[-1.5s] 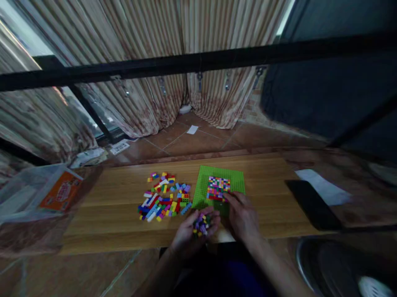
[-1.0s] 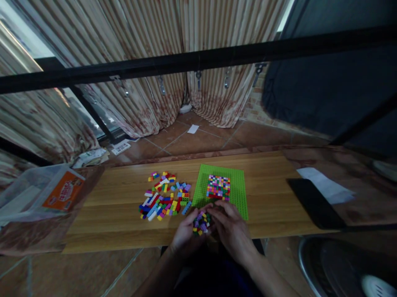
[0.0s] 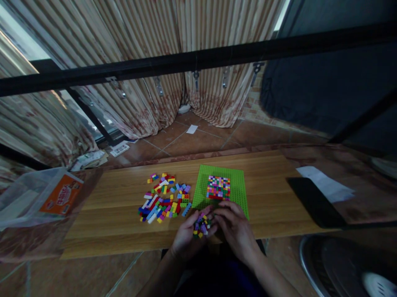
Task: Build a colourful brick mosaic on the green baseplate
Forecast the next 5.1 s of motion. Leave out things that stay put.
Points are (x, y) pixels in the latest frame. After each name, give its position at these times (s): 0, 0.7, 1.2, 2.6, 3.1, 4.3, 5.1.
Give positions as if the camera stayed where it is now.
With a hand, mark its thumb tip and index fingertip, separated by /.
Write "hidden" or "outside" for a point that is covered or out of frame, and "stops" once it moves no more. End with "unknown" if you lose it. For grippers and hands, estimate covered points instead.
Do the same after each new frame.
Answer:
small lime green brick: (213, 217) (224, 198) (224, 198) hidden hidden hidden hidden
left hand: (200, 211)/(211, 207) (201, 212)/(212, 209) (201, 213)/(212, 209) (207, 221)/(209, 207) (200, 211)/(212, 208) stops
right hand: (218, 216)/(213, 214) (229, 196)/(227, 194) (228, 194)/(227, 193) (211, 222)/(205, 218) (234, 198)/(234, 198) (229, 194)/(229, 195) (228, 191)/(229, 195)

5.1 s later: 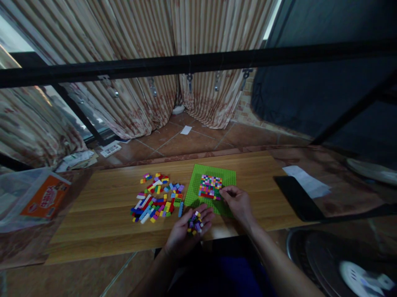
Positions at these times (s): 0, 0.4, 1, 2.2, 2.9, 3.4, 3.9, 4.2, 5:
small purple brick: hidden hidden (202, 219) (219, 197) (217, 196) (218, 197) (218, 197) (218, 197) hidden
small purple brick: hidden hidden hidden hidden hidden hidden hidden (192, 223) (222, 199)
right hand: (220, 189)/(221, 194) (206, 220)/(201, 219) (202, 224)/(198, 218) (220, 197)/(218, 196) (217, 194)/(218, 193) (216, 208)/(214, 206) (196, 226)/(189, 221) (195, 224)/(189, 224) (224, 201)/(220, 197)

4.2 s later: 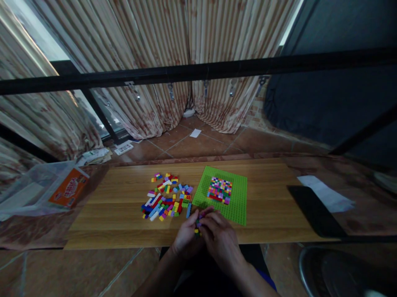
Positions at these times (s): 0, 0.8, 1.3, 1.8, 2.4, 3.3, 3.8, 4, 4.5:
green baseplate with brick mosaic: (221, 192) (221, 192) (221, 192) (221, 192) (221, 192) (223, 187) (224, 189) (224, 190) (227, 198)
handful of small coloured bricks: (198, 225) (203, 226) (203, 226) (203, 226) (203, 227) (202, 226) (203, 228) (203, 228) (208, 231)
small purple brick: (200, 224) (232, 204) (224, 200) (224, 198) (227, 197) hidden hidden hidden hidden
left hand: (200, 210)/(213, 209) (202, 212)/(213, 209) (201, 212)/(213, 210) (201, 212)/(213, 210) (202, 213)/(212, 210) (201, 213)/(213, 210) (201, 215)/(211, 208) (202, 215)/(211, 209) (204, 217)/(213, 209)
right hand: (203, 226)/(197, 225) (234, 206)/(230, 202) (227, 201)/(225, 199) (227, 199)/(226, 199) (227, 198)/(227, 196) (226, 193)/(228, 192) (218, 182)/(220, 174) (218, 189)/(216, 178) (228, 198)/(221, 187)

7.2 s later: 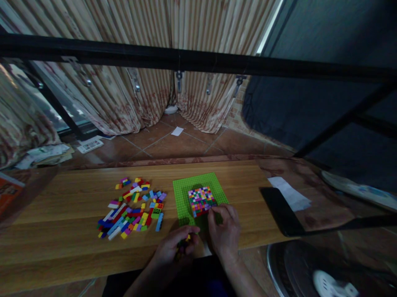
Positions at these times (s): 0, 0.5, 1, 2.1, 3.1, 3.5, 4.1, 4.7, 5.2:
small white brick: hidden hidden hidden (193, 230) (207, 204) (208, 204) hidden hidden hidden
small white brick: hidden hidden hidden hidden hidden hidden hidden (184, 249) (212, 214)
left hand: (191, 230)/(198, 230) (191, 231)/(197, 230) (190, 229)/(195, 228) (175, 222)/(189, 216) (177, 224)/(190, 219) unknown
right hand: (213, 211)/(211, 211) (212, 206)/(211, 207) (212, 206)/(211, 207) (197, 233)/(191, 230) (210, 206)/(209, 204) (211, 204)/(211, 203) (215, 219)/(212, 216) (187, 250)/(180, 250) (216, 217)/(213, 214)

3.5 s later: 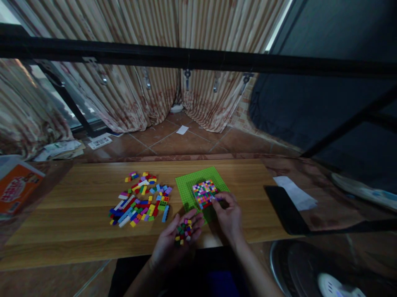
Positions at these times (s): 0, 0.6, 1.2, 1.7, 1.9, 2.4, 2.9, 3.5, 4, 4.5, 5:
small white brick: hidden hidden (189, 239) (216, 208) (215, 201) (213, 199) (213, 199) hidden hidden hidden hidden
small purple brick: hidden hidden hidden hidden hidden hidden hidden hidden hidden (199, 223) (211, 212)
right hand: (215, 199)/(215, 198) (218, 212)/(215, 210) (191, 239)/(185, 239) (219, 210)/(216, 208) (218, 205)/(214, 203) (216, 200)/(217, 195) (213, 198)/(216, 191) (218, 204)/(219, 198) (192, 235)/(184, 232) (202, 225)/(199, 221) (214, 214)/(211, 208)

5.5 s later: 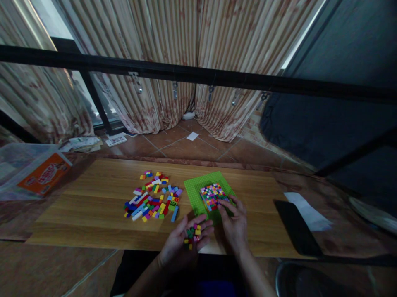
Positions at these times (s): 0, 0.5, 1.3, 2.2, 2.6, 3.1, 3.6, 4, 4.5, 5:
small yellow brick: hidden hidden hidden hidden hidden hidden (216, 217) (222, 203) (221, 200) hidden
right hand: (220, 205)/(219, 201) (220, 202)/(219, 199) (219, 200)/(220, 200) (209, 203)/(225, 188) (210, 207)/(219, 183) (204, 234)/(198, 223) (218, 221)/(215, 217) (224, 205)/(221, 202) (222, 200)/(221, 197) (228, 201)/(228, 196)

